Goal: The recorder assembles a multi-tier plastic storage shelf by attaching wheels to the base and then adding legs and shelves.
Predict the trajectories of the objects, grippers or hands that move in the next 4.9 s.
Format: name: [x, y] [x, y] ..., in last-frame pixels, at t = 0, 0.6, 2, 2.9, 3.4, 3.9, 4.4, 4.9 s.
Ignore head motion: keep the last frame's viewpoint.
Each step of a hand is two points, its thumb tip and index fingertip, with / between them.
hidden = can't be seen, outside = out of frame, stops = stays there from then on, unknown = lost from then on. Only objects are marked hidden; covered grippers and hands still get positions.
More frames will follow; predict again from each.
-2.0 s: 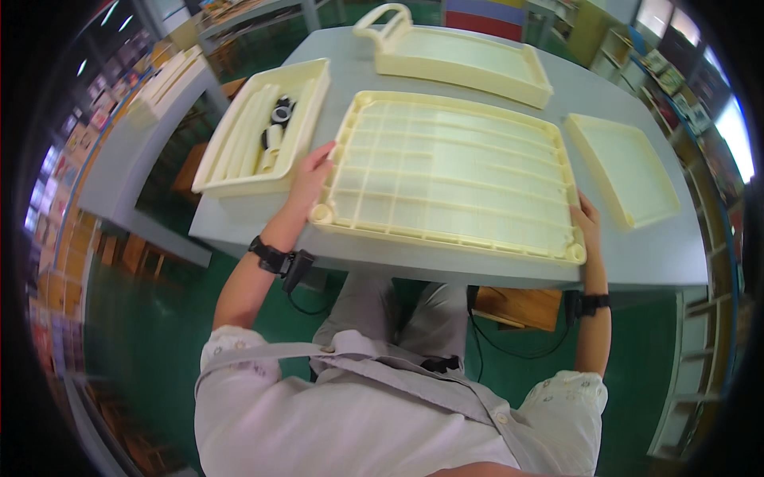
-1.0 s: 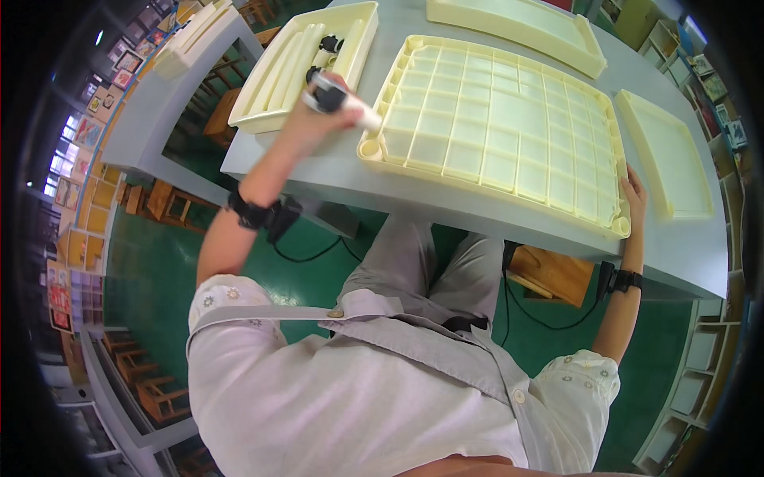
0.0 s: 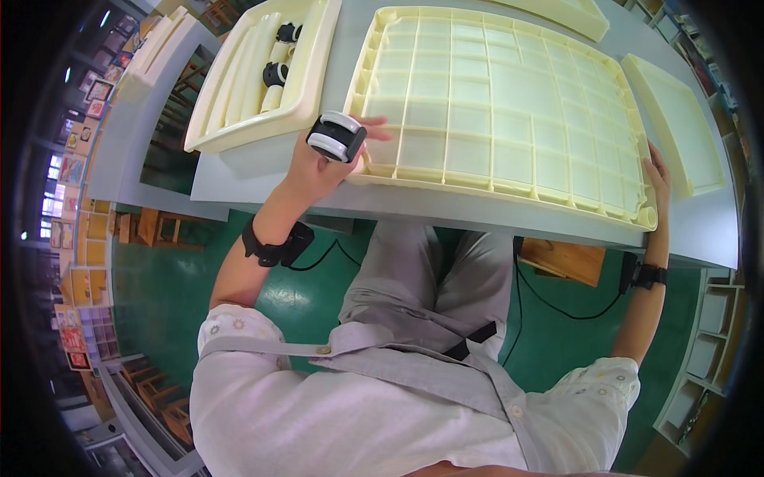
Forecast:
large cream base tray: [507, 110] [507, 106] [522, 126] [521, 127] [516, 111] stops
black and white caster wheel: [275, 75] [275, 77] [695, 223] [668, 212] [670, 207] [674, 217] [673, 227] [672, 231]
black and white caster wheel: [288, 33] [288, 33] [288, 33] [288, 33] [288, 33] [288, 33] [290, 17] outside
left hand: [359, 138]/[369, 139] [267, 79]/[255, 74] [499, 185]/[509, 146] [494, 185]/[504, 149] [251, 88]/[256, 78] [279, 49]/[276, 33] [302, 35]/[285, 37] outside
right hand: [646, 158]/[641, 140] [644, 159]/[642, 142] [684, 214]/[690, 210] [657, 202]/[675, 221] [677, 238]/[693, 218] [657, 203]/[675, 186] [667, 211]/[680, 202] [655, 223]/[677, 205]

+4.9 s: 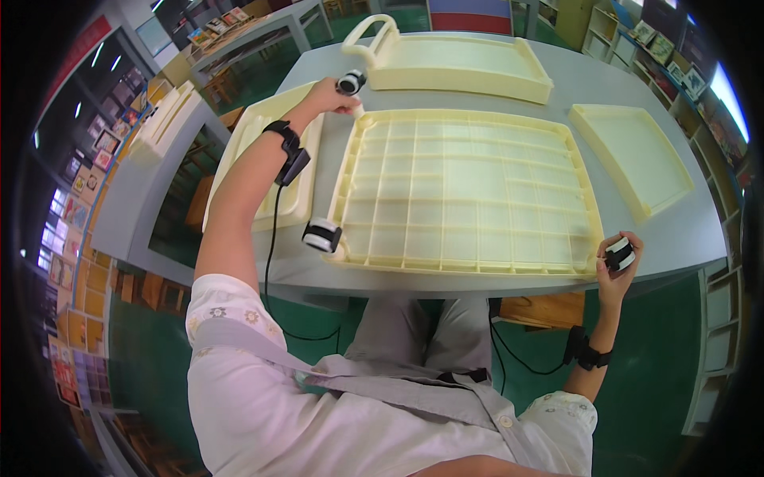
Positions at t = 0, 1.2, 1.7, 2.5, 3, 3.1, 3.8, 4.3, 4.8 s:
black and white caster wheel: [350, 83] [371, 93] [363, 94] stops
black and white caster wheel: hidden hidden hidden [290, 125] [309, 79] [344, 111] [560, 351] [608, 82] [570, 99]
left hand: [359, 100]/[355, 96] [375, 89]/[371, 92] [374, 98]/[369, 88] [301, 136]/[289, 143] [301, 118]/[315, 103] [327, 162]/[344, 135] [505, 280]/[518, 258] [427, 262]/[437, 228] [423, 277]/[440, 239]
right hand: [602, 254]/[623, 231] [601, 264]/[621, 234] [607, 250]/[628, 224] [611, 258]/[635, 236] [633, 269]/[653, 232] [671, 278]/[693, 236] [557, 273]/[543, 214] [598, 77]/[598, 71] [563, 109]/[564, 91]

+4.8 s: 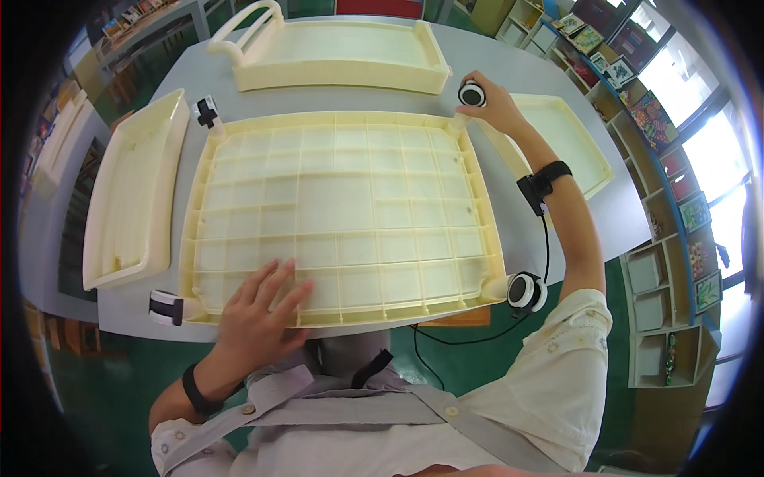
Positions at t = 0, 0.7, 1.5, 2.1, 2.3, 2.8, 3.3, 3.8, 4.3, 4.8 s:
large cream base tray: [340, 215] [344, 222] [347, 222] [348, 215] [350, 208] [338, 200] [362, 202] [375, 119] [352, 139] [352, 160]
black and white caster wheel: [525, 292] [525, 292] [525, 292] [525, 292] [525, 292] [525, 292] [679, 201] hidden hidden hidden
black and white caster wheel: [207, 112] [207, 112] [207, 112] [207, 112] [207, 112] [207, 112] hidden hidden hidden [226, 283]
black and white caster wheel: [473, 94] [464, 102] [463, 99] [466, 99] [466, 99] [466, 99] hidden hidden hidden [500, 286]
left hand: [299, 325]/[308, 284] [290, 329]/[302, 285] [290, 324]/[300, 283] [304, 316]/[309, 278] [310, 307]/[311, 271] [249, 306]/[250, 287] [93, 340]/[40, 282] [209, 186]/[202, 161] [144, 197]/[144, 170] [178, 190]/[189, 193]
right hand: [462, 101]/[465, 80] [451, 107]/[453, 98] [449, 114]/[457, 115] [524, 211]/[541, 190] [546, 231]/[558, 206] [480, 297]/[502, 263] [597, 264]/[604, 227] [604, 176]/[584, 154] [565, 190]/[557, 182] [528, 178]/[515, 180]

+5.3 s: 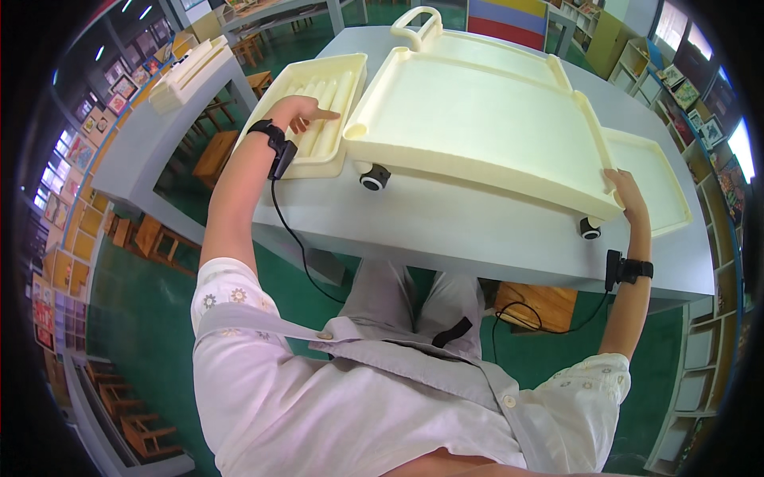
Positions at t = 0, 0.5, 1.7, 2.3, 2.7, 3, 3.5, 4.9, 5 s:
large cream base tray: [483, 131] [478, 157] [511, 150] stops
black and white caster wheel: [375, 179] [358, 227] [387, 197] stops
black and white caster wheel: [590, 229] [588, 249] hidden [602, 251] stops
cream plastic pole: hidden hidden [480, 94] [375, 54] [345, 46] [346, 37] [301, 22] [355, 70] [359, 70]
cream plastic pole: hidden hidden [516, 108] [698, 174] [685, 183] [680, 176] [703, 180] [672, 214] [671, 224]
left hand: [339, 116]/[313, 116] [332, 129]/[314, 120] [510, 93]/[516, 66] [406, 46]/[394, 63] [376, 56]/[365, 70] [358, 41]/[365, 22] [286, 18]/[307, 0] [373, 52]/[370, 72] [384, 52]/[376, 75]
right hand: [607, 166]/[602, 176] [614, 187]/[608, 190] [535, 37]/[516, 31] [689, 152]/[688, 156] [690, 161]/[684, 160] [695, 162]/[701, 144] [700, 182]/[694, 163] [681, 189]/[680, 183] [686, 199]/[682, 190]

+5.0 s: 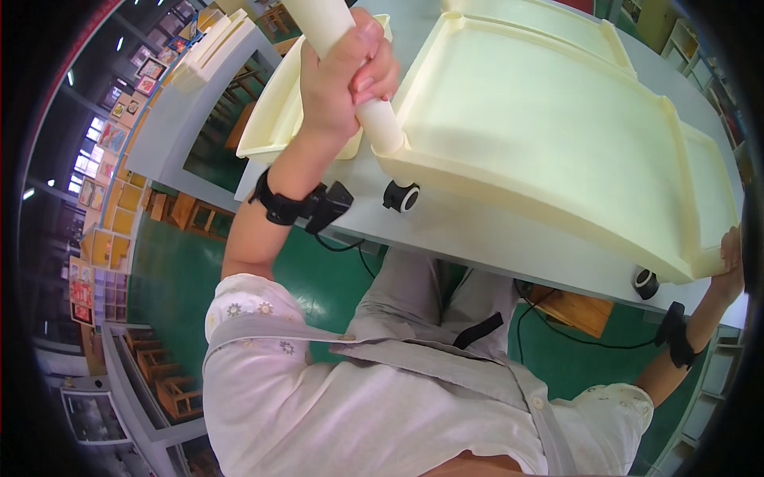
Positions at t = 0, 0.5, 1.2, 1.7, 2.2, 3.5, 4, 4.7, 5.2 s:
large cream base tray: [549, 141] [549, 141] [549, 141] [565, 129] [557, 138] [575, 187] [586, 229] [544, 126] [550, 113]
black and white caster wheel: hidden hidden hidden hidden hidden hidden [464, 384] [597, 301] [633, 255]
black and white caster wheel: [402, 196] [402, 196] [402, 196] [402, 196] [418, 233] hidden hidden hidden hidden
black and white caster wheel: [646, 284] [646, 284] [646, 284] [646, 284] [657, 261] hidden hidden hidden hidden
cream plastic pole: [343, 50] [369, 44] [375, 9] [375, 9] [334, 35] [612, 445] hidden [705, 91] [655, 65]
cream plastic pole: [723, 259] [731, 308] hidden hidden hidden hidden hidden outside outside
cream plastic pole: hidden hidden hidden [330, 97] [434, 55] [413, 112] [438, 131] [452, 163] [468, 162]
cream plastic pole: hidden hidden hidden hidden [457, 54] [444, 98] [435, 147] [461, 159] [479, 149]
left hand: [370, 23]/[366, 54] [407, 46]/[388, 60] [359, 87]/[337, 84] [345, 93]/[336, 86] [406, 83]/[422, 40] [439, 114]/[451, 106] [413, 162]/[447, 118] [448, 186]/[464, 143] [477, 183]/[503, 140]
right hand: [743, 236]/[741, 222] [742, 229]/[743, 220] [742, 232]/[745, 227] [742, 231]/[745, 225] [736, 191]/[737, 169] [563, 368]/[567, 362] [730, 321]/[726, 309] [658, 123]/[683, 121] [672, 136]/[678, 93]

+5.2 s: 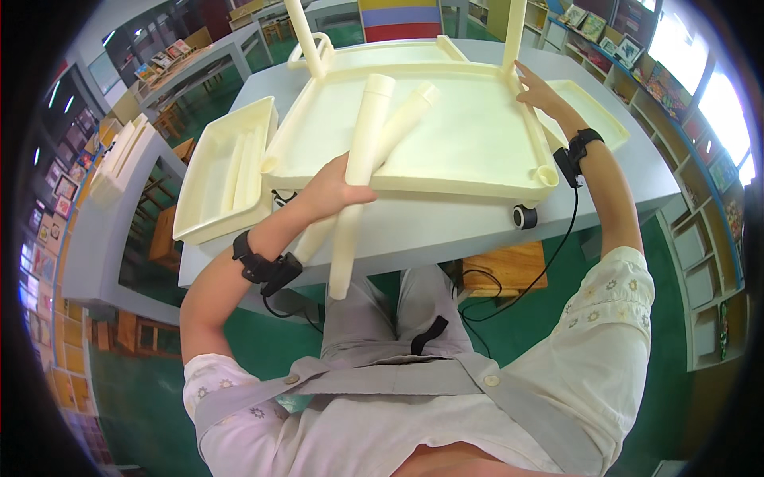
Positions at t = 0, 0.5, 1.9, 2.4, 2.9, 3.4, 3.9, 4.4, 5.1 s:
cream plastic pole: [359, 179] [362, 164] [205, 96] [219, 101] [227, 118] [232, 120] [230, 112] [186, 168] [230, 222]
cream plastic pole: [364, 167] [383, 115] [557, 84] [568, 98] [571, 100] [569, 92] [584, 86] [583, 77] [536, 196]
left hand: [371, 190]/[380, 155] [371, 101]/[395, 101] [218, 87]/[220, 94] [232, 87]/[226, 104] [233, 91]/[233, 104] [238, 96]/[233, 110] [241, 94]/[234, 110] [227, 174]/[223, 181] [278, 218]/[276, 220]
right hand: [520, 96]/[515, 62] [432, 134]/[394, 110] outside [569, 5]/[573, 4] [584, 10]/[588, 11] [581, 12]/[580, 10] [606, 27]/[606, 28] [600, 62]/[599, 68] [569, 224]/[572, 201]

